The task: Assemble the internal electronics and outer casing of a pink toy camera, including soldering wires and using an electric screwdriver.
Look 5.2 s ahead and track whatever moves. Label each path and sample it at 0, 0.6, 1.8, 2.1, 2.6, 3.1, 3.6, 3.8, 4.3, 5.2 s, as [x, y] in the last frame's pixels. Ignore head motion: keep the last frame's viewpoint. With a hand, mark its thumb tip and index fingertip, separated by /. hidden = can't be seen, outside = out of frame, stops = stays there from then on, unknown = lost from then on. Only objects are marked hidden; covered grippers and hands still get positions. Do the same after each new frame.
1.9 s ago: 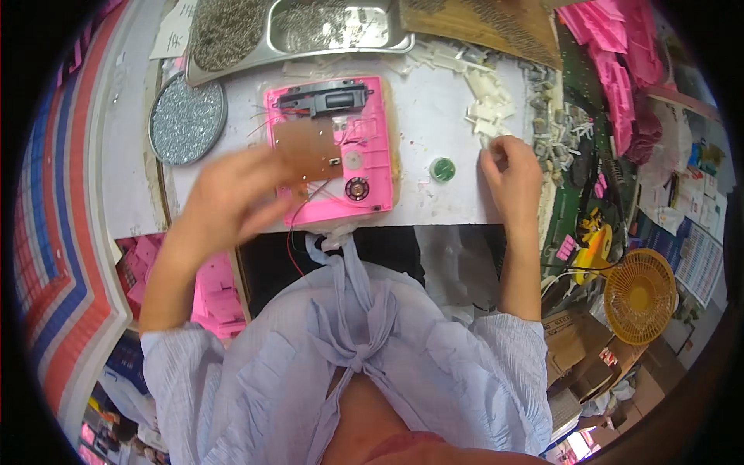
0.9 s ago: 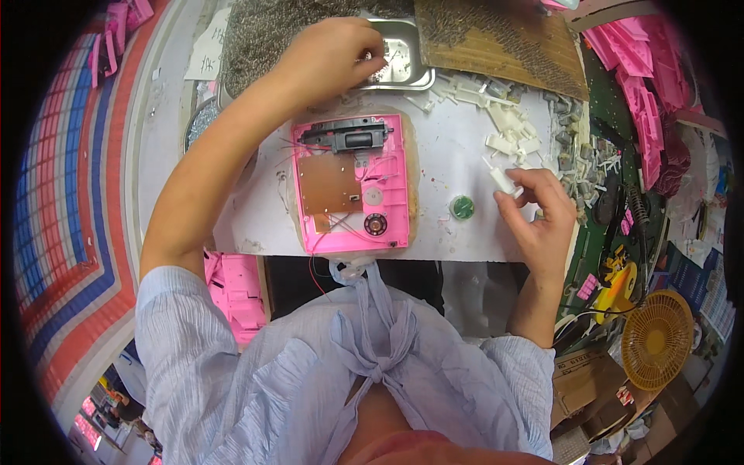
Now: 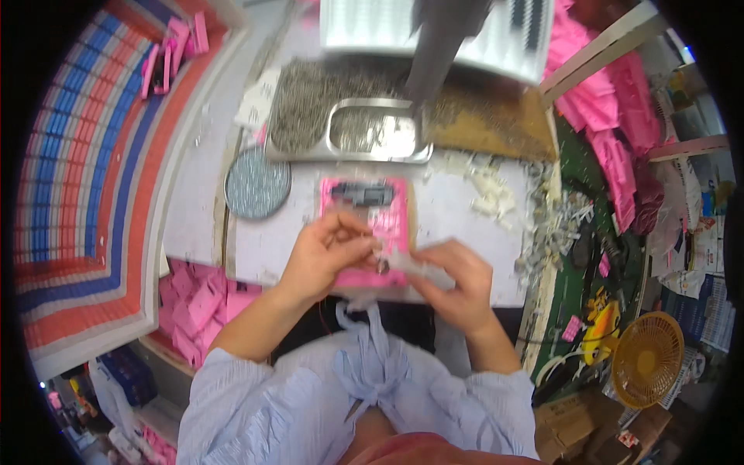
white translucent plastic slider part: [407, 264] [414, 282] [404, 243] [389, 240] [383, 241] [392, 243] stops
small grey metal motor: hidden hidden hidden hidden hidden [521, 268] [460, 258] [486, 268] [501, 262] [469, 256]
left hand: [364, 239]/[367, 231] [374, 279]/[374, 267] [362, 230]/[364, 223] [366, 234]/[367, 228] [365, 233]/[365, 228] [368, 245]/[372, 234] [461, 262]/[450, 268] [493, 261]/[468, 274] [475, 134]/[472, 126] [413, 262]/[422, 252]
right hand: [413, 272]/[419, 253] [419, 292]/[424, 266] [418, 254]/[419, 234] [404, 253]/[396, 236] [391, 255]/[391, 243] [514, 270]/[526, 267] [457, 272]/[469, 258] [483, 274]/[493, 265] [507, 276]/[511, 271] [459, 260]/[451, 245]

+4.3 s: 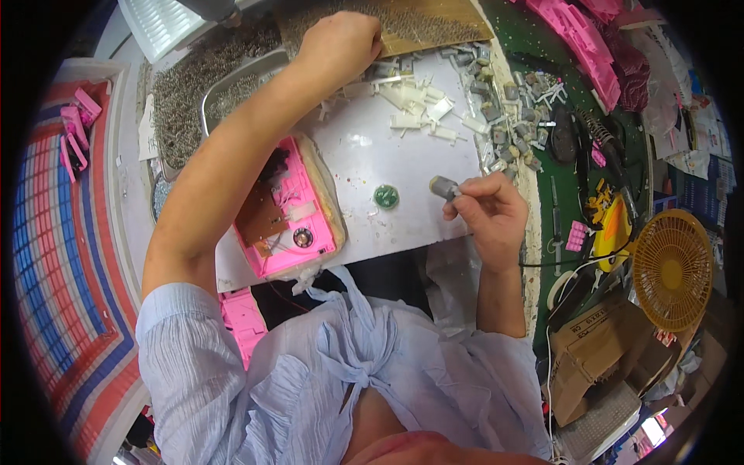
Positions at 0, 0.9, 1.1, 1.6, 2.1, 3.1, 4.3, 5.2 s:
small grey metal motor: [444, 187] [404, 190] [395, 190] [326, 234] [321, 244] [325, 230] [300, 180] [299, 180]
left hand: [373, 43]/[367, 36] [314, 232]/[317, 218] [314, 255]/[315, 245] [313, 256]/[299, 233] [308, 257]/[297, 248] [294, 222]/[279, 205] [260, 221]/[251, 219] [278, 191]/[280, 173]
right hand: [457, 203]/[461, 194] [400, 195]/[384, 181] [391, 215]/[378, 183] [326, 258]/[311, 217] [323, 243]/[317, 193] [337, 237]/[322, 226] [306, 176]/[295, 160] [296, 184]/[285, 174]

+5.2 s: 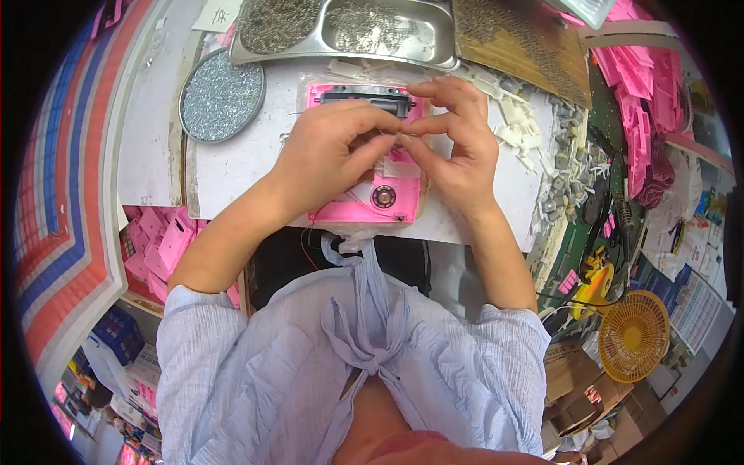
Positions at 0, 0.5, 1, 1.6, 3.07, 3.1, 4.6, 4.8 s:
black soldering iron: hidden hidden [626, 254] [462, 222] [476, 220] [476, 220] [452, 203] [445, 206]
left hand: [386, 139]/[396, 122] [388, 141]/[386, 133] [394, 149]/[394, 140] stops
right hand: [405, 141]/[407, 127] [573, 212]/[581, 211] [634, 284]/[635, 272] [453, 234]/[472, 221] [465, 233]/[483, 223] [466, 232]/[484, 223] [442, 216]/[459, 204] [433, 221]/[446, 211]

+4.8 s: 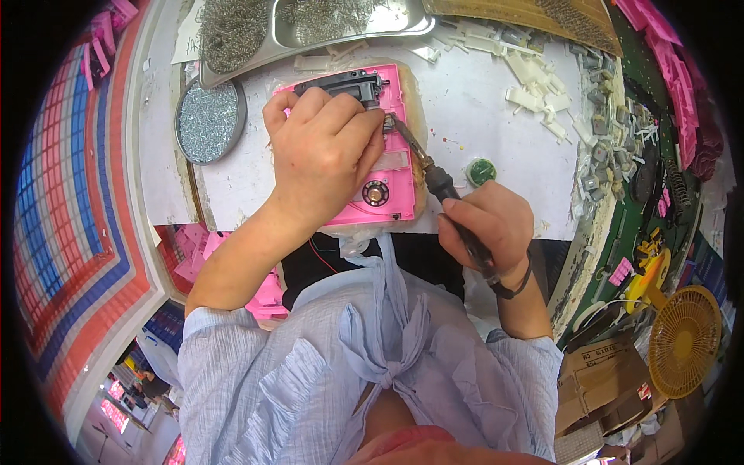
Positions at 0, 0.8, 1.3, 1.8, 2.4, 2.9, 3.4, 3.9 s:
black soldering iron: [449, 195] [473, 195] [489, 187] [439, 104] [364, 58] [369, 102] [454, 93] [364, 62]
left hand: [376, 129]/[376, 122] [376, 131]/[379, 113] [290, 141]/[277, 129] [318, 108]/[318, 98] [338, 121]/[341, 112] [316, 119]/[311, 114] [321, 119]/[312, 114] [317, 117]/[307, 110]
right hand: [441, 213]/[444, 203] [470, 207]/[474, 203] [482, 202]/[494, 193] [415, 166]/[433, 104] [347, 109]/[343, 42] [363, 143]/[341, 108] [414, 140]/[436, 100] [352, 108]/[338, 63]

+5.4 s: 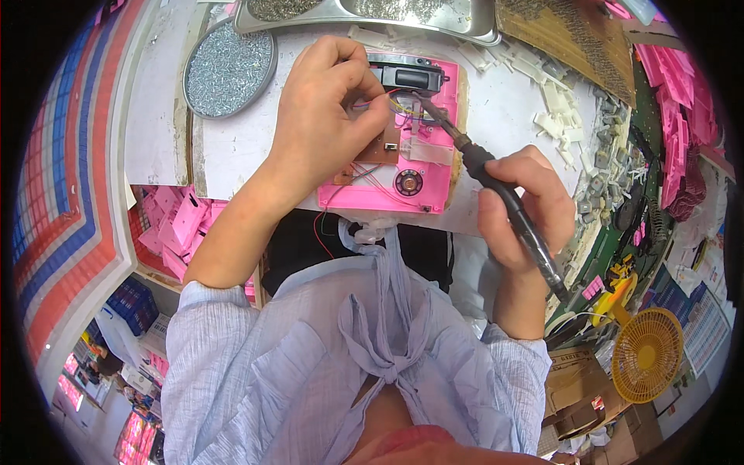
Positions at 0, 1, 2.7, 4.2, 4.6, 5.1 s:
black soldering iron: [489, 176] [470, 168] [480, 171] [472, 157] [473, 156] [521, 192]
right hand: [480, 186]/[495, 165] [461, 178]/[469, 154] [471, 180]/[481, 159] [466, 171]/[469, 143] [468, 171]/[471, 141] [508, 202]/[529, 181]

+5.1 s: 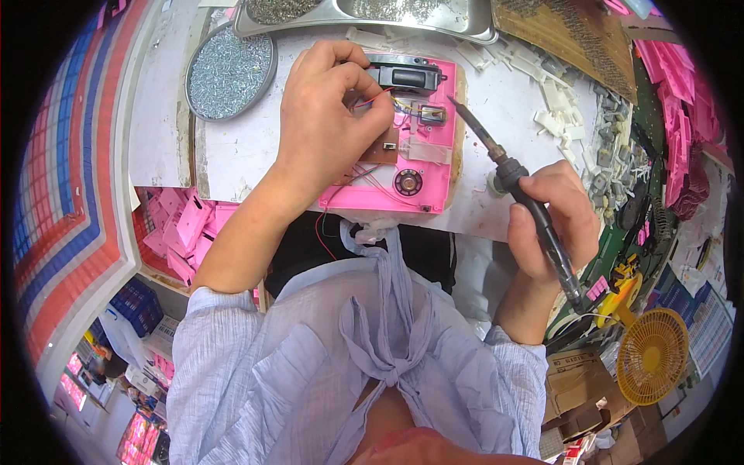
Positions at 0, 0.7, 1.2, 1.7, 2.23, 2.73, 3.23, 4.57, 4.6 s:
black soldering iron: [521, 189] [533, 184] [549, 163] [465, 141] [549, 190] [614, 258] [549, 211] [490, 205] [490, 206]
left hand: [380, 99]/[370, 95] [373, 94]/[366, 93] [383, 147]/[382, 127] [379, 168]/[380, 158] [371, 167]/[374, 156] [414, 157]/[426, 142] [399, 155]/[406, 143] [391, 169]/[401, 156] [391, 168]/[403, 156]
right hand: [508, 199]/[528, 178] [520, 195]/[541, 173] [516, 189]/[543, 160] [448, 168]/[444, 137] [504, 206]/[547, 184] [611, 280]/[622, 254] [531, 234]/[546, 205] [489, 216]/[485, 195] [489, 216]/[485, 194]

